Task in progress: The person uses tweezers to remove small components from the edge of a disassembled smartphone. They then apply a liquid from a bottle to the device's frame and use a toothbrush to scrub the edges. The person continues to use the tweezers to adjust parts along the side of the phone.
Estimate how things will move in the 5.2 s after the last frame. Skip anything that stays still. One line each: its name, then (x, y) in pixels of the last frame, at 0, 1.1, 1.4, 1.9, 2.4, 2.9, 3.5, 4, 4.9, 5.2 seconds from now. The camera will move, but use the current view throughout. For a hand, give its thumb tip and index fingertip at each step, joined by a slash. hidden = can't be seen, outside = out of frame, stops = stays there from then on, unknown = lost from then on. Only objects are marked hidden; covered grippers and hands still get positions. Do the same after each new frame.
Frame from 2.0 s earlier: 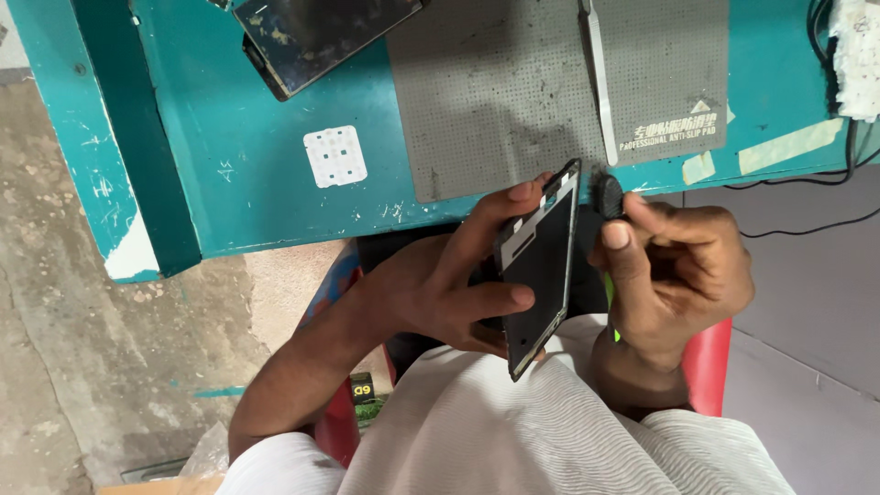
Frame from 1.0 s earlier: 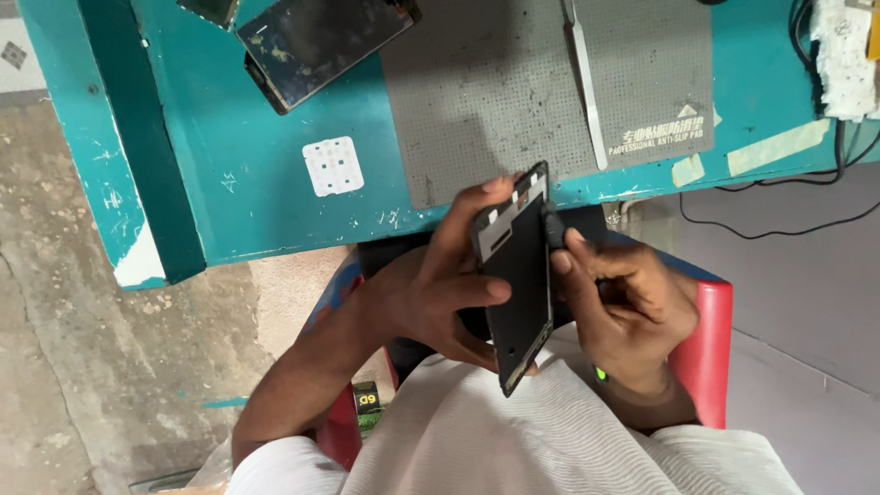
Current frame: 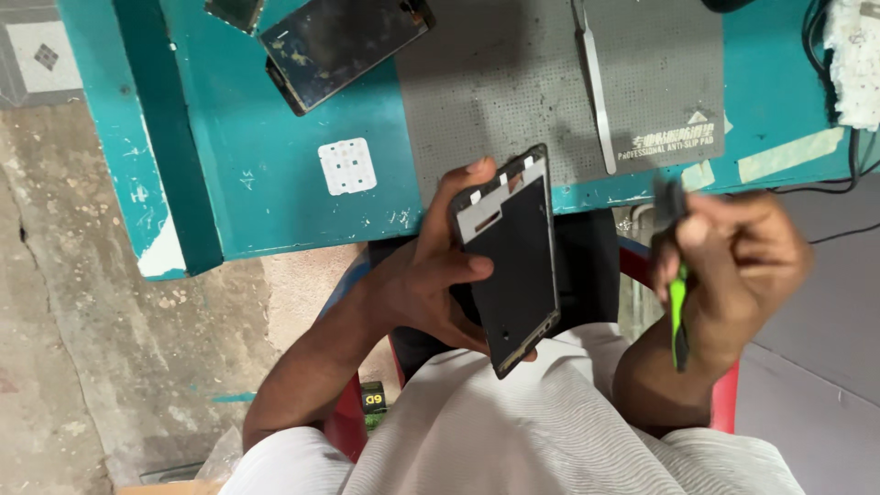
disassembled smartphone frame: (512, 258) (531, 288) (532, 290) (534, 291) (529, 286) (528, 280) (517, 277) (521, 267) (549, 217) (548, 217)
green and black toothbrush: (677, 278) (631, 97) stops
left hand: (525, 357)/(486, 265) (536, 374)/(496, 307) (538, 366)/(503, 308) (532, 371)/(505, 312) (531, 366)/(503, 307) (531, 360)/(498, 297) (525, 361)/(472, 287) (529, 354)/(476, 267) (541, 339)/(479, 196) (543, 338)/(481, 202)
right hand: (687, 221)/(691, 216) (579, 254)/(594, 233) (581, 255)/(598, 232) (581, 256)/(596, 234) (573, 249)/(587, 229) (581, 252)/(596, 227) (589, 259)/(584, 239) (595, 258)/(590, 234) (626, 249)/(628, 223) (625, 249)/(629, 222)

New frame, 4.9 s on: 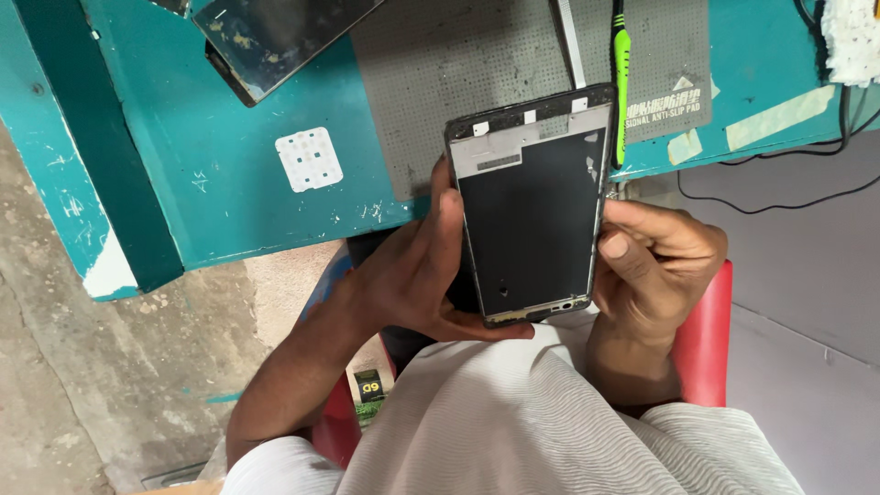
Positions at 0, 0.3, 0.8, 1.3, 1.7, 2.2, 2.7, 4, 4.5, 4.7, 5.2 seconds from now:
disassembled smartphone frame: (531, 206) (530, 206) (543, 194) (500, 207) (495, 197) (498, 196) (487, 183) (506, 201) (505, 200) (504, 196) (502, 191)
left hand: (529, 335)/(449, 193) (530, 333)/(452, 199) (519, 283)/(470, 173) (495, 239)/(437, 154) (494, 235)/(430, 146) (497, 231)/(429, 145) (486, 223)/(426, 132) (499, 234)/(489, 203) (499, 232)/(486, 200) (497, 232)/(482, 202) (494, 229)/(476, 203)
right hand: (615, 236)/(617, 208) (614, 236)/(618, 207) (597, 207)/(612, 198) (567, 194)/(581, 181) (563, 185)/(580, 178) (566, 189)/(581, 180) (557, 174)/(572, 169) (561, 191)/(591, 191) (563, 190)/(594, 186) (566, 190)/(595, 186) (577, 183)/(597, 187)

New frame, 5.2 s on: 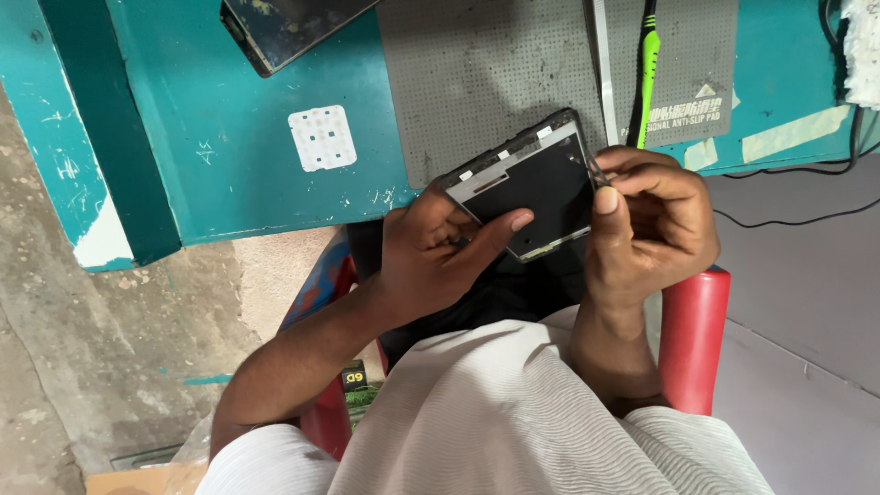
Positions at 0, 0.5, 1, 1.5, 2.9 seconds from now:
thin black side button strip: (600, 172) (615, 164) (608, 161) (604, 164) (593, 166)
right hand: (604, 182)/(622, 186) (630, 177)/(631, 169) (620, 176)/(630, 171) (616, 175)/(628, 170) (597, 173)/(620, 176)

